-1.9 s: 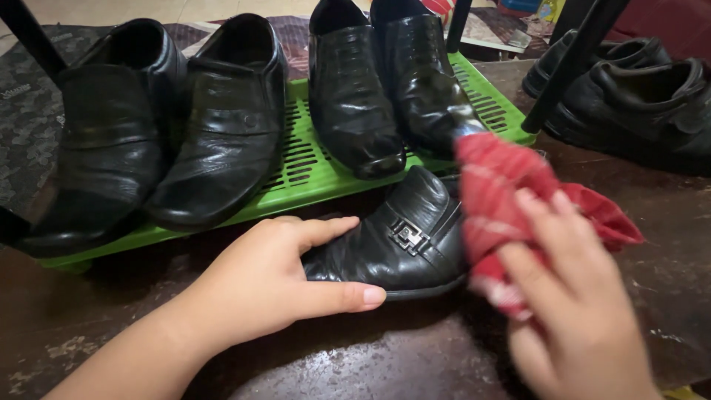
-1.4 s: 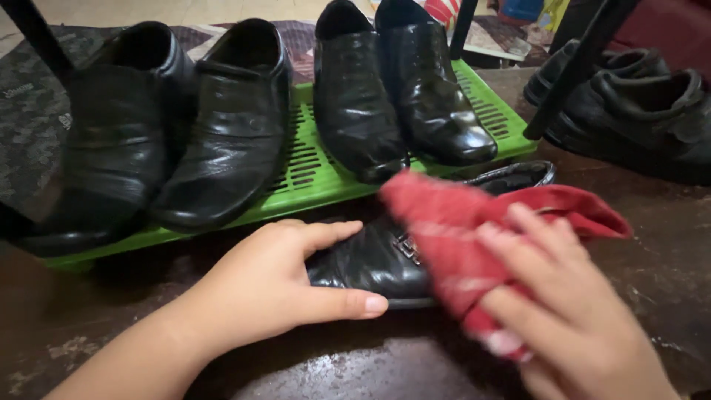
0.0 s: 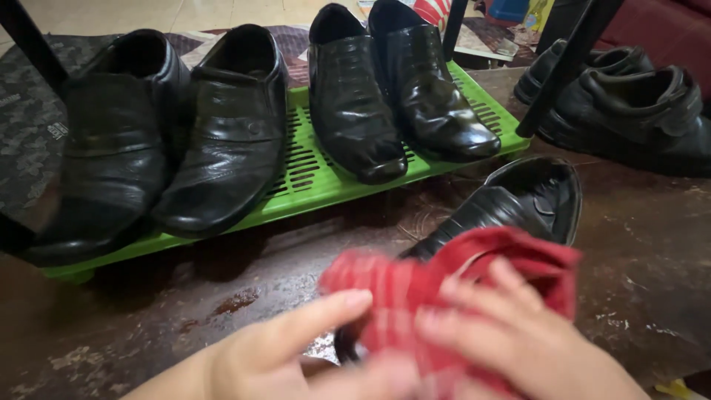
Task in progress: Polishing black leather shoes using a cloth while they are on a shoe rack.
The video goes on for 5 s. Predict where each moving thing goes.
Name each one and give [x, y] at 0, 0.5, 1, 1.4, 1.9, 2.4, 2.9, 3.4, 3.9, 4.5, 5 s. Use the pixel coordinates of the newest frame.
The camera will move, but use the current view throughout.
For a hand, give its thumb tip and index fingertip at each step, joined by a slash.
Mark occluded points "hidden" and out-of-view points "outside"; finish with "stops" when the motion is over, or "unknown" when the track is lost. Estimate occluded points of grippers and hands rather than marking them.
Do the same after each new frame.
red cloth with white stripes: [450, 294] [482, 272] [513, 247] [440, 310] [434, 285] [456, 244] [492, 231] [488, 274] [449, 279] [410, 296] [456, 247]
black leather loafer with metal buckle: [483, 228] [465, 261] [452, 258] [461, 237] [472, 222] [456, 244] [447, 238] [452, 245] [466, 253] [471, 249] [462, 247]
right hand: [470, 386]/[442, 333] [465, 363]/[450, 308] [490, 343]/[466, 290] outside/[433, 348] [464, 399]/[421, 350] [450, 347]/[412, 299] [504, 335]/[455, 295] [514, 371]/[481, 342] [484, 371]/[420, 343] [410, 398]/[378, 357] [441, 355]/[404, 307]

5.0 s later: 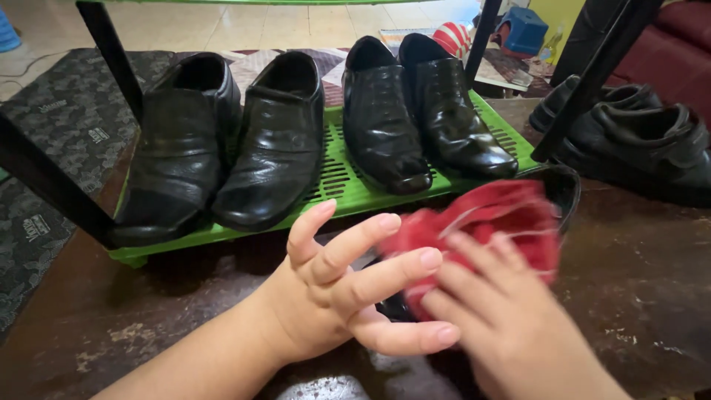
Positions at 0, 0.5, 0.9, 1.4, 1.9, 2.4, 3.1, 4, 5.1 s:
red cloth with white stripes: [478, 244] [509, 224] [485, 244] [518, 225] [491, 244] [489, 245] [510, 269] [580, 256] [591, 270]
black leather loafer with metal buckle: [483, 244] [460, 251] [480, 229] [465, 230] [502, 248] [502, 254] [492, 247] [510, 257] [509, 257]
left hand: [414, 302]/[451, 330] [406, 306]/[376, 189] [395, 300]/[376, 200] [399, 275]/[390, 199] [399, 297]/[411, 216] [395, 301]/[426, 232] [394, 294]/[425, 221] [383, 280]/[416, 248] [381, 284]/[417, 252]
right hand: [462, 339]/[431, 294] [488, 311]/[458, 268] [496, 329]/[470, 296] [490, 305]/[467, 257] [507, 331]/[485, 286] [527, 336]/[509, 294] [560, 349]/[544, 321] [624, 301]/[609, 261] [639, 325]/[621, 287]

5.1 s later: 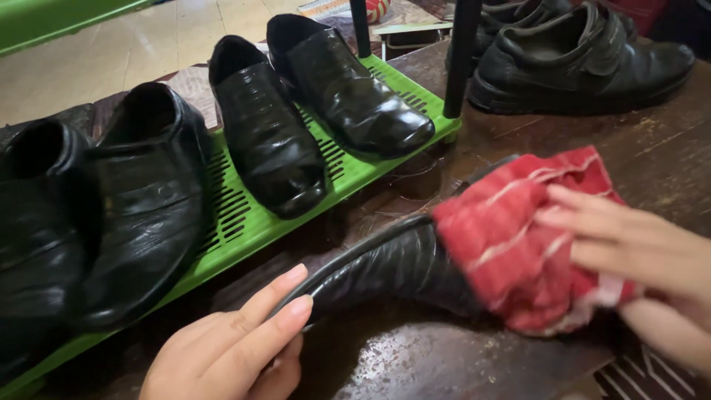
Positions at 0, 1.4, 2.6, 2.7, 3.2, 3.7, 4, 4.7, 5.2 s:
red cloth with white stripes: [528, 239] [499, 235] [518, 220] [496, 223] [531, 219] [558, 181] [524, 167] [399, 242] [385, 249]
black leather loafer with metal buckle: [422, 261] [394, 268] [413, 266] [404, 272] [404, 266] [369, 262] [356, 236] [358, 165] [363, 174]
left hand: [287, 337]/[301, 301] [278, 342]/[287, 296] [271, 343]/[281, 295] [272, 346]/[282, 301] [270, 341]/[281, 287] [221, 277]/[245, 248] [205, 269]/[238, 248] [206, 262]/[239, 244] [213, 265]/[245, 250]
right hand: [592, 290]/[561, 254] [552, 290]/[525, 251] [577, 259]/[553, 213] [559, 257]/[534, 207] [594, 252]/[574, 209] [592, 202]/[575, 152] [546, 220]/[528, 177] [406, 332]/[404, 295] [416, 313]/[411, 283]

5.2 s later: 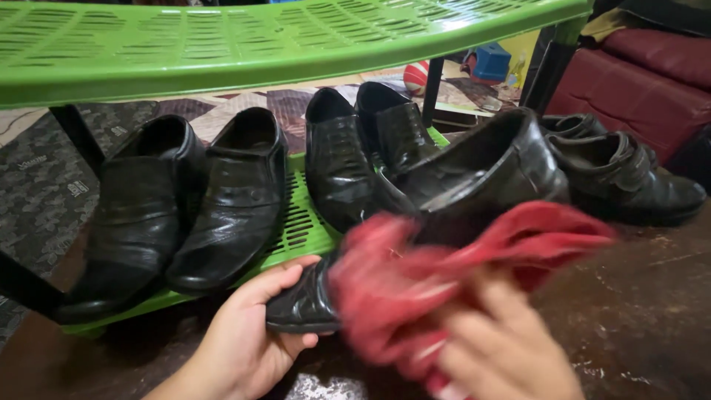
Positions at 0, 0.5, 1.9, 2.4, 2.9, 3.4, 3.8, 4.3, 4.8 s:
red cloth with white stripes: [450, 283] [479, 262] [450, 278] [448, 282] [444, 285] [429, 289] [430, 287] [419, 295] [433, 289]
black leather loafer with metal buckle: [428, 222] [403, 234] [404, 250] [408, 259] [411, 268] [406, 272] [402, 282] [407, 283] [412, 284]
left hand: [291, 267]/[316, 261] [291, 273]/[317, 265] [294, 275]/[317, 268] [298, 276]/[319, 270] [301, 279]/[322, 272] [302, 278]/[323, 271] [304, 279]/[324, 271] [306, 278]/[327, 272] [314, 279]/[333, 275]
right hand: [469, 340]/[468, 315] [487, 328]/[481, 298] [473, 349]/[469, 318] [472, 354]/[465, 321] [470, 359]/[454, 324] [456, 363]/[435, 326] [437, 367]/[425, 331] [431, 375]/[415, 341] [465, 357]/[430, 324]

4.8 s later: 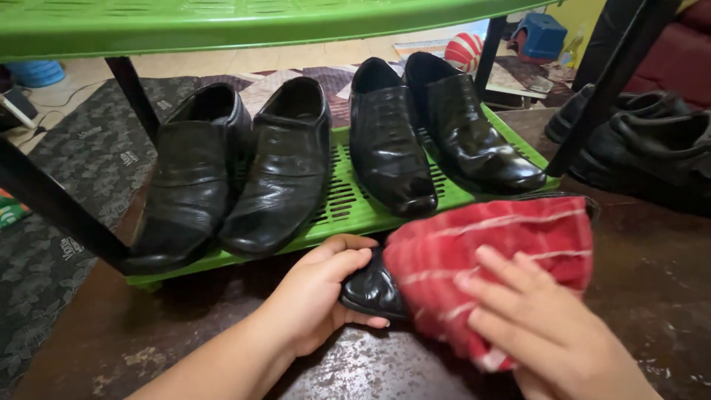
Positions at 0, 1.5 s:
left hand: [361, 250]/[378, 247] [374, 254]/[392, 255]
right hand: [520, 338]/[487, 300] [504, 338]/[482, 294]

